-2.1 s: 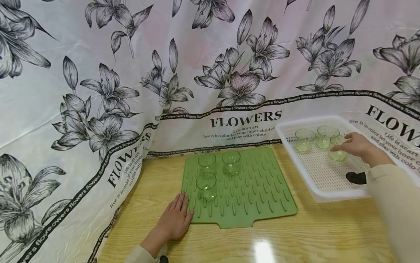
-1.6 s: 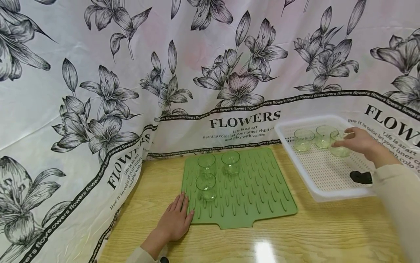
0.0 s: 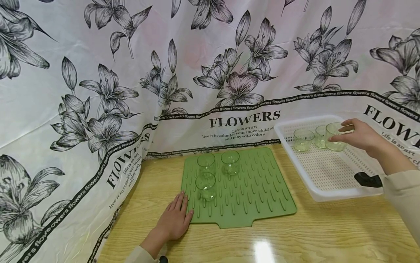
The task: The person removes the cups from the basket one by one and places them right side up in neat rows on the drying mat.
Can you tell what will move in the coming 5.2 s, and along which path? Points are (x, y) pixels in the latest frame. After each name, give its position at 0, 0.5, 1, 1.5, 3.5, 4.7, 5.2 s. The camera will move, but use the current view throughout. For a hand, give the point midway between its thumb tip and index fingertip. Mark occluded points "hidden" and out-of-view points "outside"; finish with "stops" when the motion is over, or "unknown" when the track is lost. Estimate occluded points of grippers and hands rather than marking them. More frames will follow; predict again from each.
green glass cup: (336, 137) (333, 137) (330, 137) (326, 138) (301, 147) (279, 158) (266, 163)
right hand: (339, 130) (336, 131) (332, 131) (328, 132) (301, 142) (278, 154) (265, 160)

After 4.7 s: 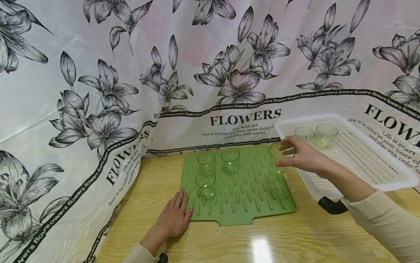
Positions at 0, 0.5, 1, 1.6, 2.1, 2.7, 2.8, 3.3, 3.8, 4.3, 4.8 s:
green glass cup: (280, 157) (267, 162) (253, 168) (240, 176) (236, 180) stops
right hand: (279, 153) (266, 158) (252, 166) (240, 174) (236, 177) (234, 178) (234, 177) (235, 176) (243, 174) (250, 172) (260, 168)

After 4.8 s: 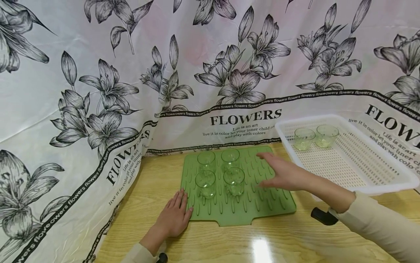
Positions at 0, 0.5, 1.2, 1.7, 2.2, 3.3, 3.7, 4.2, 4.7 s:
right hand: (260, 168) (274, 151) (300, 133) (308, 128) (309, 126) (307, 132) (305, 132) (306, 134) (306, 135)

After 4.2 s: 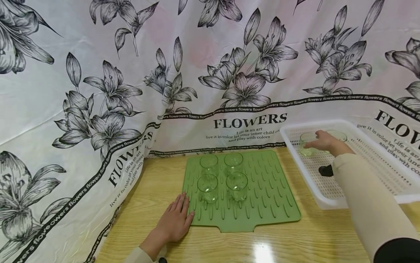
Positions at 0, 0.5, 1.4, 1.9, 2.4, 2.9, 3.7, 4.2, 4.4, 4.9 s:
green glass cup: (308, 144) (308, 143) (306, 141) (305, 139) (307, 137) (308, 137) (306, 137) (302, 143) (298, 145) (285, 149)
right hand: (312, 139) (312, 141) (308, 136) (307, 135) (310, 131) (311, 130) (307, 131) (303, 136) (299, 139) (285, 143)

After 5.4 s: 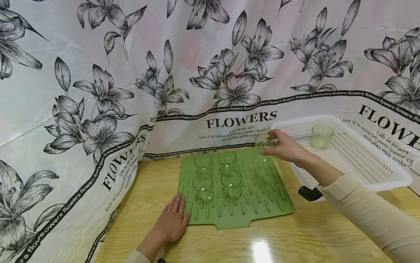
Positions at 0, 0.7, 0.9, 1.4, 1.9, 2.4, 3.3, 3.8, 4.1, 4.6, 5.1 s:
green glass cup: (265, 148) (257, 152) (255, 155) (252, 158) (254, 159) stops
right hand: (265, 142) (257, 147) (256, 149) (253, 153) (255, 154) (256, 153) (260, 152) (264, 152) (268, 150) (281, 143) (294, 138)

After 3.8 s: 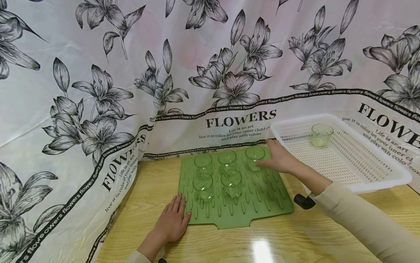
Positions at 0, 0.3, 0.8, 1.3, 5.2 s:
right hand: (264, 151) (267, 149) (281, 142) (293, 137) (322, 129)

